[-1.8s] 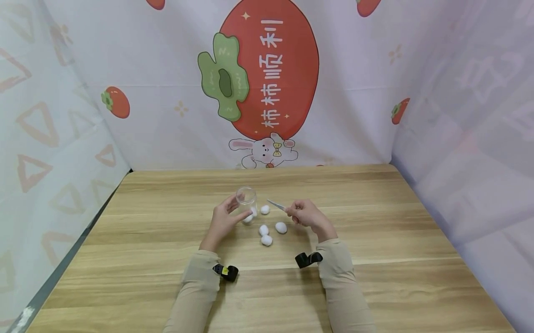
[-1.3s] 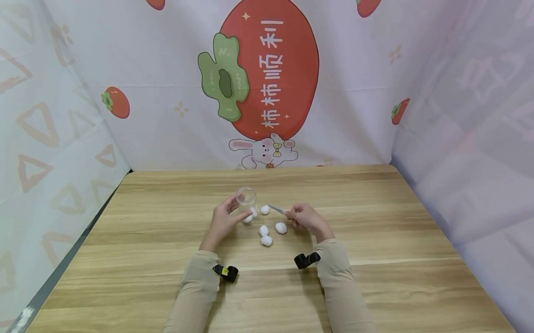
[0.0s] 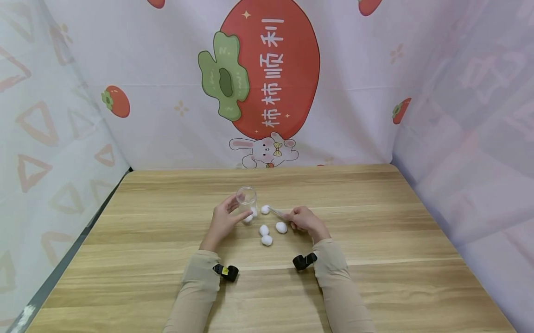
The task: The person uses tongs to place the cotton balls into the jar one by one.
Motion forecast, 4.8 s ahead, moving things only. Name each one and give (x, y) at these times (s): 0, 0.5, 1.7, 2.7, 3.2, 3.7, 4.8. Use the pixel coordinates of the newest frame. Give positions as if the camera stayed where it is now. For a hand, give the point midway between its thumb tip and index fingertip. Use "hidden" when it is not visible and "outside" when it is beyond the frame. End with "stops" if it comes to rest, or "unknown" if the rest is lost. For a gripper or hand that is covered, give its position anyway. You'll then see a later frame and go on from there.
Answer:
white cotton ball: (265, 210) (265, 210) (267, 206) (271, 204) (272, 221) stops

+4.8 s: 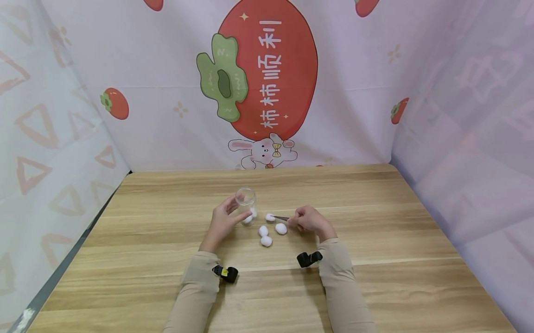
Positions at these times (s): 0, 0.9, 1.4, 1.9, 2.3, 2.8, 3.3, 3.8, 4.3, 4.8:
metal tweezers: (283, 218) (283, 209) (277, 203) (274, 197) (270, 196) (263, 197) (262, 197) (262, 196) (266, 199) (273, 201)
white cotton ball: (270, 217) (269, 202) (263, 196) (259, 191) (255, 190) (248, 191) (247, 191) (245, 211) hidden hidden
right hand: (294, 224) (291, 217) (286, 212) (283, 206) (279, 206) (273, 206) (272, 206) (272, 206) (276, 208) (283, 210)

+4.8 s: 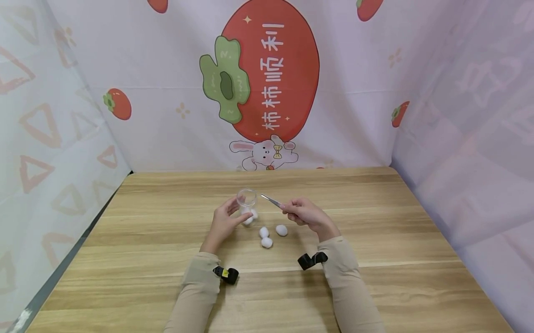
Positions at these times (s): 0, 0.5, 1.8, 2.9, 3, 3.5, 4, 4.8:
metal tweezers: (274, 202) (280, 205) (296, 220) (299, 231) stops
right hand: (284, 212) (290, 214) (308, 228) (312, 238) (312, 238) (309, 238) stops

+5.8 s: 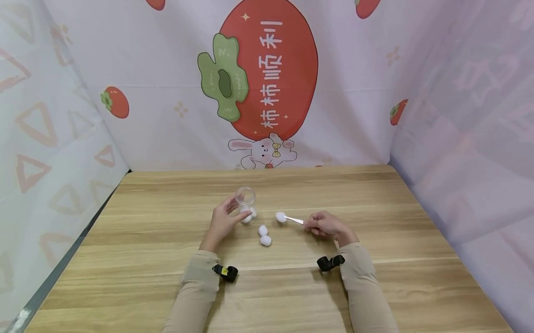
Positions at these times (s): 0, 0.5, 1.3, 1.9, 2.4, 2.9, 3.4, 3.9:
metal tweezers: (296, 220) (296, 216) (292, 208) (290, 202) (282, 197) (279, 195) (277, 194) (274, 194)
white cotton ball: (281, 217) (282, 211) (276, 203) (274, 197) (266, 192) (262, 189) (260, 188) (256, 188)
right hand: (308, 229) (308, 224) (303, 217) (301, 211) (294, 206) (290, 203) (289, 202) (285, 201)

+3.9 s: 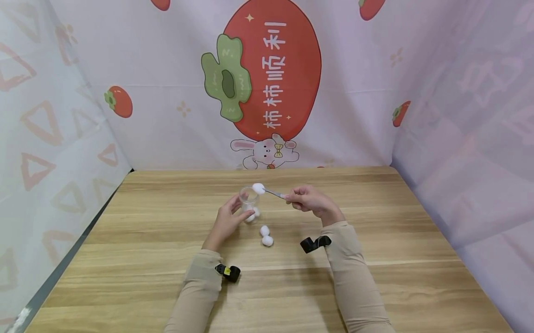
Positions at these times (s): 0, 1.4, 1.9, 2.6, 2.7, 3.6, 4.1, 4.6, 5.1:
metal tweezers: (276, 194) (267, 196) (266, 196) (271, 199) (273, 199) (277, 218) (279, 226) (282, 233) (283, 237)
white cotton ball: (259, 189) (250, 193) (251, 213) hidden hidden hidden hidden hidden hidden
right hand: (287, 202) (279, 204) (279, 204) (284, 207) (285, 209) (290, 225) (292, 233) (297, 238) (299, 241)

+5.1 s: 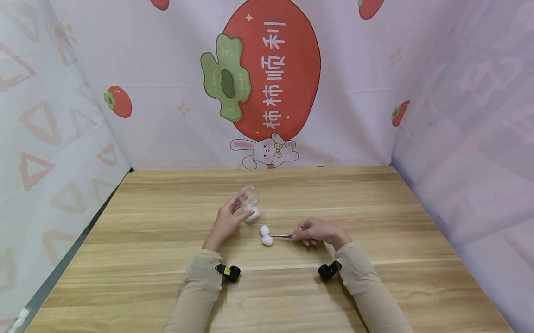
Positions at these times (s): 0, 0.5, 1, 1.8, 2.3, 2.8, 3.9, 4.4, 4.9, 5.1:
metal tweezers: (283, 237) (283, 239) (280, 240) (279, 239) (275, 239) (275, 239) (274, 227) (277, 223) (278, 218) (279, 216)
white cotton ball: (267, 240) (267, 240) (265, 240) (261, 239) (259, 239) (257, 239) (257, 224) (259, 219) (260, 213) (260, 211)
right hand: (298, 240) (297, 242) (295, 244) (293, 244) (288, 244) (288, 243) (289, 234) (291, 229) (292, 226) (292, 224)

